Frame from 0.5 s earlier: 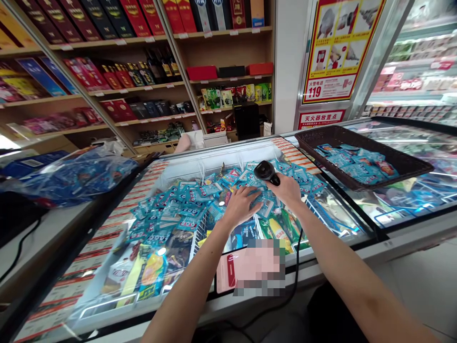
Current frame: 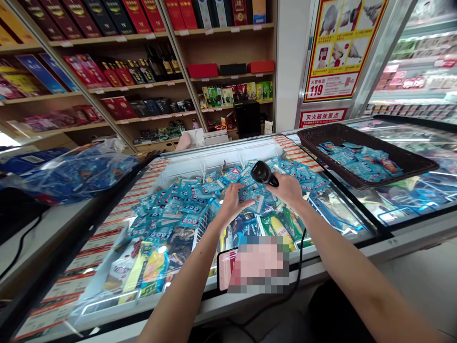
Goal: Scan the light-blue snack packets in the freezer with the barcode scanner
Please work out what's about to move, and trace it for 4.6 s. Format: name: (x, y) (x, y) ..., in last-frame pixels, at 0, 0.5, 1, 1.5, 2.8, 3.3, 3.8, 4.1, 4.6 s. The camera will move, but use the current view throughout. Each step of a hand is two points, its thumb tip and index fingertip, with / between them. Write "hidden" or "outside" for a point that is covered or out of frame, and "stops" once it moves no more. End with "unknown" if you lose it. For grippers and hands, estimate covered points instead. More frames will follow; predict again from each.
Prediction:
black barcode scanner: (264, 173) (258, 181) (250, 190) (250, 190) (255, 185) (257, 185) (257, 184) (256, 182) (254, 188)
light-blue snack packet: (246, 193) (227, 186) (226, 187) (227, 187) hidden hidden hidden hidden hidden
light-blue snack packet: hidden hidden hidden hidden hidden hidden (242, 195) (237, 192) (230, 185)
left hand: (253, 201)/(245, 187) (228, 188)/(218, 176) (226, 187)/(218, 176) (227, 187)/(219, 176) (220, 194)/(222, 191) (230, 195)/(230, 193) (248, 204)/(240, 192) (239, 198)/(233, 186) (228, 191)/(222, 179)
right hand: (267, 184)/(272, 179) (264, 190)/(266, 182) (258, 199)/(258, 189) (259, 199)/(258, 190) (263, 196)/(264, 186) (264, 194)/(265, 186) (264, 194)/(265, 185) (264, 192)/(266, 184) (262, 197)/(262, 187)

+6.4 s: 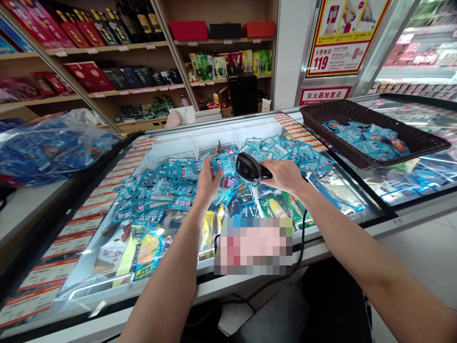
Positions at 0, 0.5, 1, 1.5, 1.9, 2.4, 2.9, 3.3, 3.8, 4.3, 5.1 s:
black barcode scanner: (251, 168) (257, 161) (257, 161) (257, 159) (257, 158) (255, 162) (253, 167) stops
light-blue snack packet: (225, 164) (197, 167) hidden hidden hidden hidden hidden hidden hidden hidden hidden
light-blue snack packet: hidden hidden hidden hidden (240, 174) (230, 164) (226, 160) stops
left hand: (223, 170)/(218, 157) (204, 171)/(193, 155) (228, 180)/(233, 174) (235, 175)/(231, 171) (246, 180)/(237, 170) (227, 166)/(220, 164) (224, 166)/(218, 162) (224, 166)/(219, 163) (225, 166)/(219, 163) (222, 166)/(216, 163) (221, 165)/(216, 162)
right hand: (260, 178)/(260, 167) (264, 172)/(266, 162) (264, 172)/(267, 162) (264, 170)/(267, 160) (264, 171)/(266, 161) (264, 173)/(264, 163) (262, 176)/(262, 167) stops

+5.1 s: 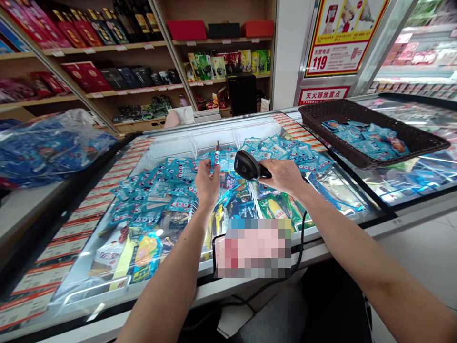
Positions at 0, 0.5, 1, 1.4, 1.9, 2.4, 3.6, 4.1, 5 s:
black barcode scanner: (250, 167) (256, 161) (262, 156) (264, 154) (263, 154) (261, 155) (260, 158) (258, 160) (250, 169)
light-blue snack packet: hidden hidden hidden hidden hidden (240, 170) (230, 173) (218, 168) (223, 165)
left hand: (219, 166)/(213, 162) (187, 169)/(177, 162) (224, 178)/(226, 172) (214, 177)/(217, 170) (229, 178)/(234, 175) (254, 177)/(241, 177) (219, 169)/(223, 167) (210, 172)/(207, 158) (217, 168)/(214, 155)
right hand: (259, 177)/(260, 167) (263, 172)/(266, 163) (267, 167)/(271, 160) (270, 166)/(274, 158) (269, 166)/(273, 158) (268, 167)/(272, 160) (266, 170)/(270, 161) (265, 172)/(269, 164) (260, 179)/(260, 169)

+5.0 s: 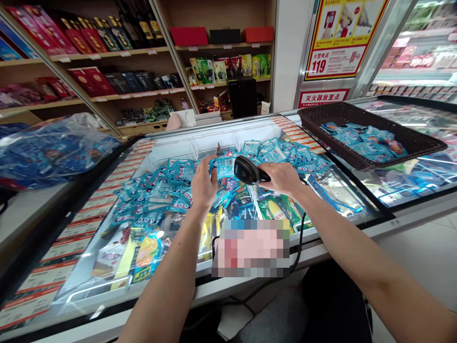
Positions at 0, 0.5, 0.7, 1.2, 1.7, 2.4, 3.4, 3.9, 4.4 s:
black barcode scanner: (249, 171) (249, 172) (249, 170) (252, 167) (254, 166) (259, 160) (262, 154) (260, 157) (252, 166)
left hand: (217, 170)/(214, 157) (217, 170)/(215, 157) (215, 170)/(214, 157) (185, 174)/(182, 164) (225, 182)/(227, 173) (212, 178)/(217, 172) (247, 170)/(242, 166) (242, 169)/(232, 164) unknown
right hand: (259, 181)/(259, 171) (259, 181)/(259, 170) (260, 181)/(259, 170) (261, 178)/(262, 167) (262, 177)/(264, 167) (265, 172)/(268, 163) (267, 167)/(271, 159) (265, 168)/(269, 161) (261, 176)/(263, 168)

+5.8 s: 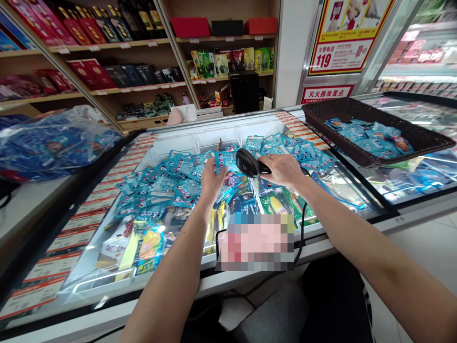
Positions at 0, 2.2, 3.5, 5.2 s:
black barcode scanner: (251, 164) (257, 161) (264, 154) (260, 156)
light-blue snack packet: (226, 161) (215, 157) hidden hidden
left hand: (228, 167)/(224, 162) (214, 162)/(206, 153) (226, 172)/(224, 168) (220, 158)/(215, 150)
right hand: (260, 173)/(260, 162) (267, 170)/(267, 161) (271, 165)/(273, 156) (269, 167)/(270, 157)

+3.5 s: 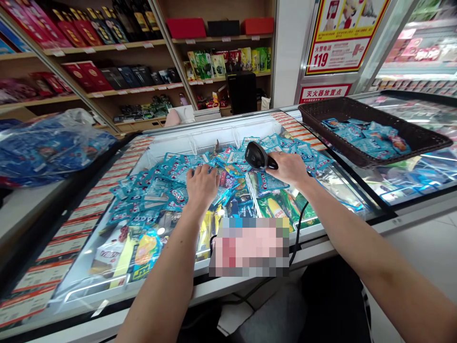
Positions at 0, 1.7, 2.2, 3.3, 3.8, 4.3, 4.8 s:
black barcode scanner: (259, 156) (255, 159) (251, 165) (250, 165) (256, 159) (260, 154) (261, 155)
light-blue snack packet: hidden (216, 158) (224, 166) (222, 165) hidden hidden hidden
left hand: (221, 176)/(220, 171) (214, 162)/(209, 153) (215, 165)/(220, 156) (214, 164)/(219, 155) (235, 177)/(235, 172) (219, 174)/(228, 167) (242, 175)/(239, 173)
right hand: (267, 167)/(269, 158) (265, 170)/(265, 159) (261, 174)/(261, 163) (261, 175)/(261, 164) (265, 171)/(265, 159) (267, 166)/(269, 157) (266, 166)/(270, 157)

